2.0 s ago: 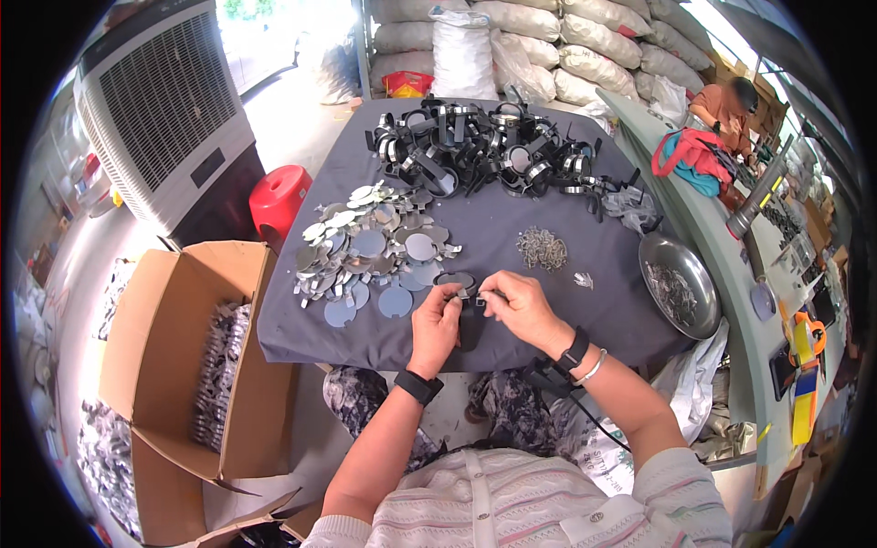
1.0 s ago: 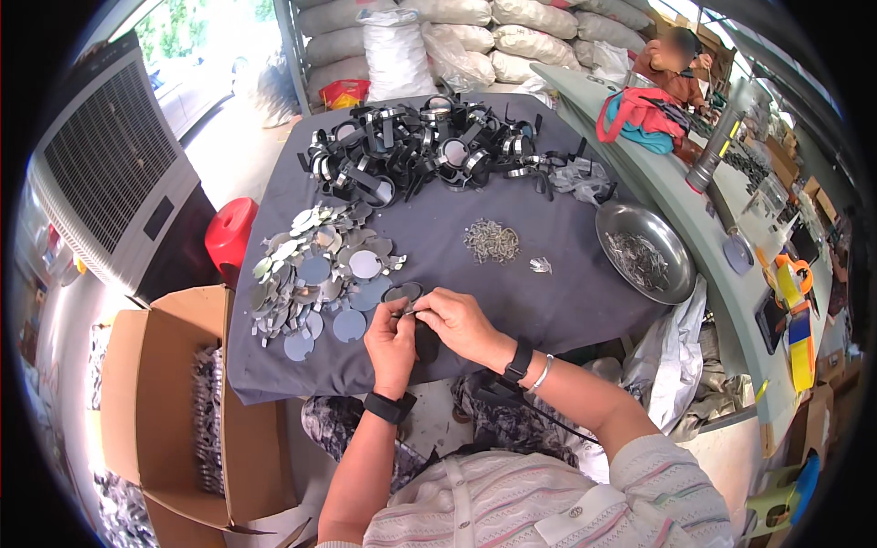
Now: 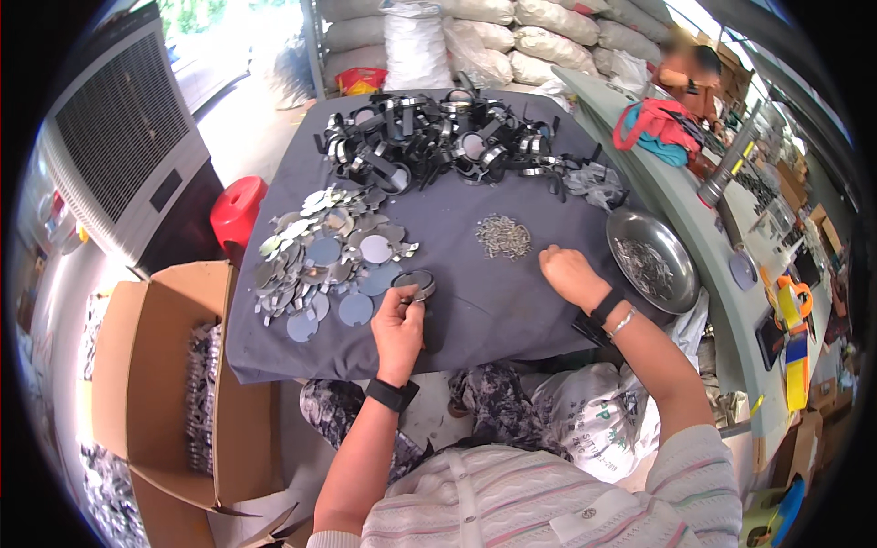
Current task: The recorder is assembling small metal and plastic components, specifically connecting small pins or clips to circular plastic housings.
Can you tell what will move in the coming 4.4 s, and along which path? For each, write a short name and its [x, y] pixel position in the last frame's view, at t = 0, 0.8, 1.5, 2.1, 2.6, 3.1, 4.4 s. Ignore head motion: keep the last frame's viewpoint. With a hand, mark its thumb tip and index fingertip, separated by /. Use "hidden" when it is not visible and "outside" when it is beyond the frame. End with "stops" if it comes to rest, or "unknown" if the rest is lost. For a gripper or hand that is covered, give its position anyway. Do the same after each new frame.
black plastic ring housing with metal lid: [417, 288] [416, 289] [415, 288] [416, 288] [416, 288] [436, 292] [422, 279]
right hand: [553, 267]/[552, 263] [430, 288]/[430, 290] [432, 294]/[431, 292] [428, 299]/[429, 296] [429, 288]/[427, 281] [444, 288]/[448, 292] [433, 287]/[445, 288]

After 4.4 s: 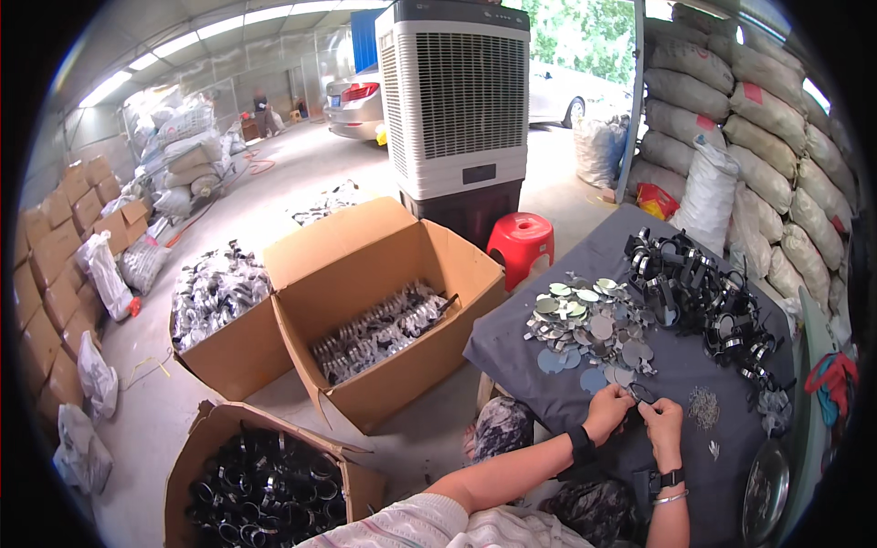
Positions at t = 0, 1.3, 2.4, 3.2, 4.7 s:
black plastic ring housing with metal lid: [639, 397] [619, 403] [648, 420] [691, 273] hidden
small black-handled pick tool: hidden hidden [672, 419] [658, 428] [671, 395]
left hand: [631, 399]/[628, 398] [617, 402]/[615, 404] [638, 421]/[632, 406] [693, 292]/[686, 273] [346, 519]/[340, 516]
right hand: [640, 408]/[646, 414] [629, 412]/[634, 405] [662, 418]/[666, 418] [653, 427]/[660, 427] [664, 394]/[664, 396]

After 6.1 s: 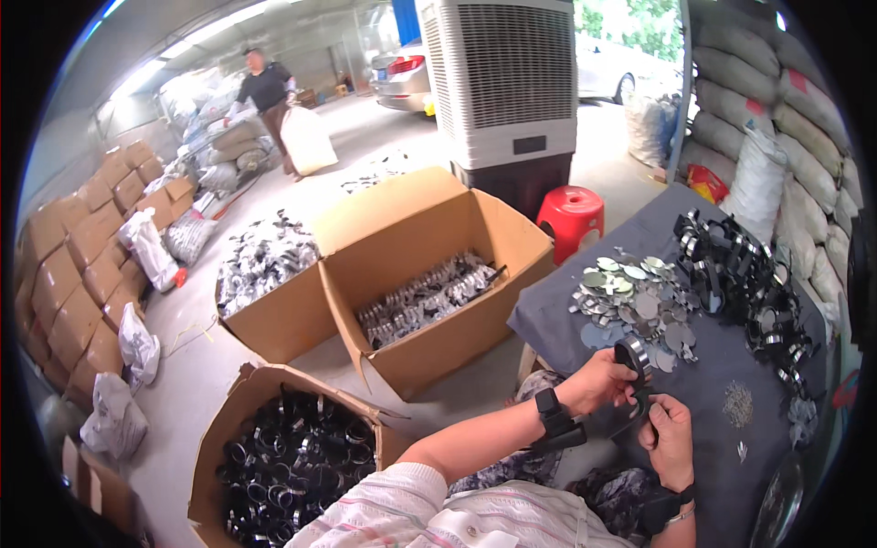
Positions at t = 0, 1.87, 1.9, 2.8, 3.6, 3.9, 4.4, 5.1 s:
black plastic ring housing with metal band: [634, 370] [677, 378] [674, 377] hidden [673, 391] [672, 390] [676, 381] [675, 382]
tangled clump of small metal springs: [737, 404] [737, 404] [737, 404] [737, 404] [737, 404] [737, 404] [735, 387] [755, 373]
left hand: [636, 374]/[643, 365] [669, 397]/[676, 371] [667, 395]/[673, 368] [684, 403]/[689, 372] [671, 401]/[678, 372] [670, 392]/[678, 379] [669, 384]/[675, 379] [667, 383]/[675, 379]
right hand: [649, 399]/[635, 398] [710, 340]/[711, 334] [713, 349]/[715, 343] [700, 428]/[700, 421] [683, 392]/[686, 387] [679, 394]/[682, 389] [736, 395]/[749, 379] [756, 374]/[769, 361]

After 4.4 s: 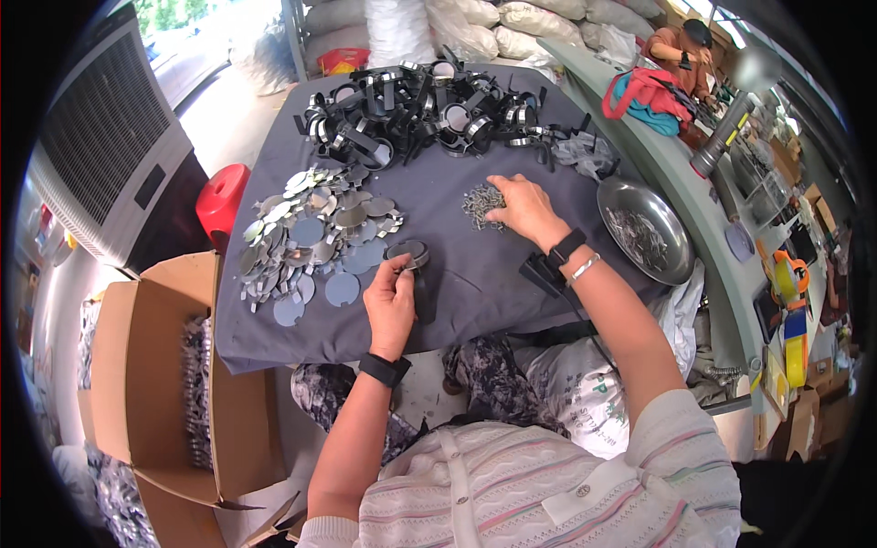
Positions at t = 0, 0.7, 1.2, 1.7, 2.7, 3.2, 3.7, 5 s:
tangled clump of small metal springs: [484, 204] [494, 175] [507, 204] stops
left hand: [408, 271]/[411, 260] [406, 272]/[411, 260] [407, 271]/[412, 260] [408, 271]/[415, 261] [418, 270]/[415, 257] [407, 271]/[412, 259] [403, 272]/[405, 259] [386, 274]/[391, 261]
right hand: [495, 206]/[494, 182] [498, 173]/[503, 151] [480, 224]/[476, 224] [446, 245]/[450, 241] [427, 263]/[428, 262] [493, 248]/[494, 246] [535, 234]/[535, 233] [419, 291]/[402, 273]

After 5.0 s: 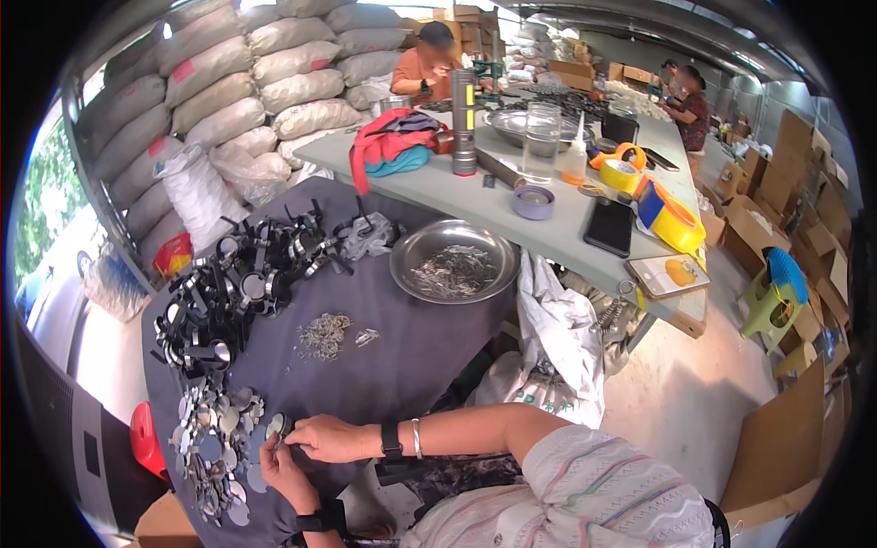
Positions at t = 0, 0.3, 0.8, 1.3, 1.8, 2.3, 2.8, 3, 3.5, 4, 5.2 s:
black plastic ring housing with metal band: [279, 433] [280, 431] [276, 439] [284, 431] [286, 429] [287, 431] [291, 431] [293, 437] [293, 447] [302, 442] hidden
small black-handled pick tool: hidden hidden hidden [301, 410] [302, 414] [294, 417] hidden hidden hidden hidden [334, 390]
left hand: [281, 447]/[278, 435] [280, 447]/[276, 434] [276, 452]/[273, 443] [285, 441]/[282, 431] [286, 439]/[284, 430] [287, 441]/[284, 431] [289, 444]/[285, 442] [286, 446]/[286, 447] [289, 445]/[289, 450] [303, 452]/[292, 455] outside
right hand: [308, 448]/[287, 442] [301, 446]/[286, 441] [301, 450]/[288, 448] [291, 421]/[292, 421] [293, 424]/[297, 430] [292, 432]/[291, 423] [297, 421]/[294, 419] [305, 424]/[300, 417] [302, 440]/[294, 434] [294, 443]/[286, 435] [332, 398]/[331, 391]

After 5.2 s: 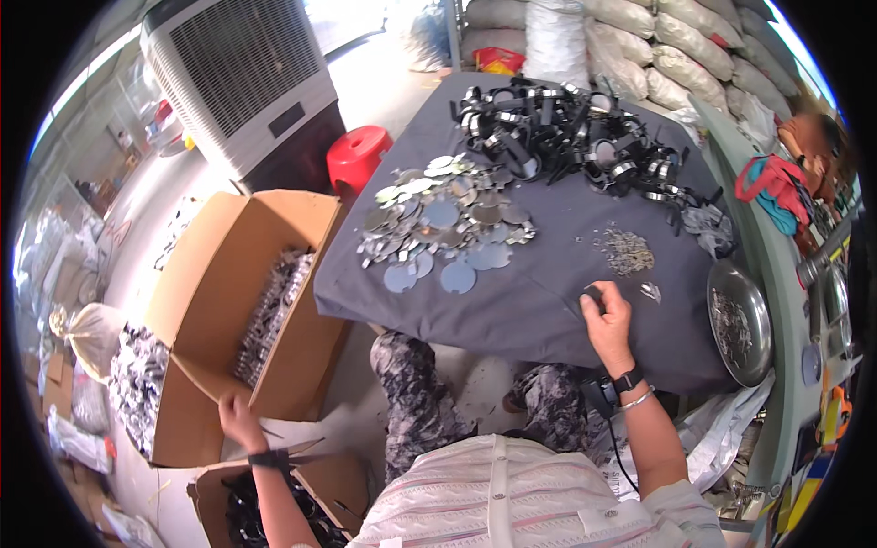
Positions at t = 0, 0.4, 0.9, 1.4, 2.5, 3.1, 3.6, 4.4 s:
black plastic ring housing with metal band: hidden hidden hidden hidden [495, 278] [529, 264] [523, 268] [522, 274]
round metal disc: hidden hidden hidden hidden hidden hidden [534, 231] [519, 257]
small black-handled pick tool: [593, 295] [587, 274] [583, 259] [553, 263] hidden hidden hidden hidden
left hand: [241, 398]/[240, 394] [324, 495]/[326, 489] [315, 493]/[319, 491] [248, 523]/[246, 528] [507, 283]/[490, 286] [520, 287]/[503, 260] [527, 290]/[515, 259] [530, 295]/[505, 245]
right hand: [585, 297]/[591, 292] [579, 273]/[586, 273] [572, 264]/[578, 263] [543, 262]/[543, 268] [499, 342]/[502, 330] [533, 299]/[537, 299] [543, 235]/[538, 225] [538, 271]/[541, 267]

